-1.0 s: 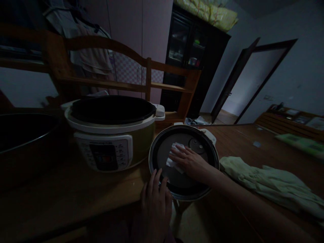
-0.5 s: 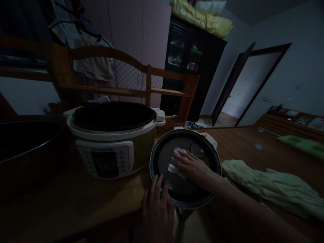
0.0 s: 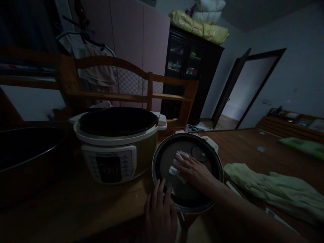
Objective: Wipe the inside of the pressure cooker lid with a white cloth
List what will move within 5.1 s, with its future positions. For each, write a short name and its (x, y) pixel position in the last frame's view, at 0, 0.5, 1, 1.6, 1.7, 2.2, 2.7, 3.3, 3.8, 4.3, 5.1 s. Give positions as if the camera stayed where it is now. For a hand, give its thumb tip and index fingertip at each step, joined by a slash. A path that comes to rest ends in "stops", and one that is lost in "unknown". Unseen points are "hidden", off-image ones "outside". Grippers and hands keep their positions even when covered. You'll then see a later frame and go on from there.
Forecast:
white cloth: (180, 164) (188, 166) (192, 177) (179, 169) (178, 167) (178, 162) (181, 164) (176, 165) (175, 169) (181, 164) (184, 164)
right hand: (181, 173)/(172, 165) (195, 173)/(183, 164) (199, 186)/(189, 174) (181, 182)/(173, 166) (179, 181)/(171, 165) (179, 174)/(173, 159) (183, 173)/(175, 160) (177, 177)/(171, 161) (179, 180)/(169, 163) (185, 177)/(177, 163) (182, 183)/(176, 162)

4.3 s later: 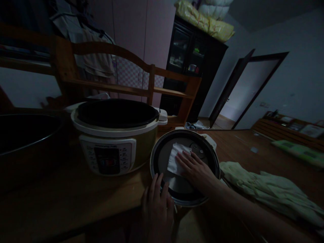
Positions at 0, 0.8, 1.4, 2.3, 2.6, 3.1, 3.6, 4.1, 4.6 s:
right hand: (183, 172)/(176, 158) (180, 178)/(175, 158) unknown

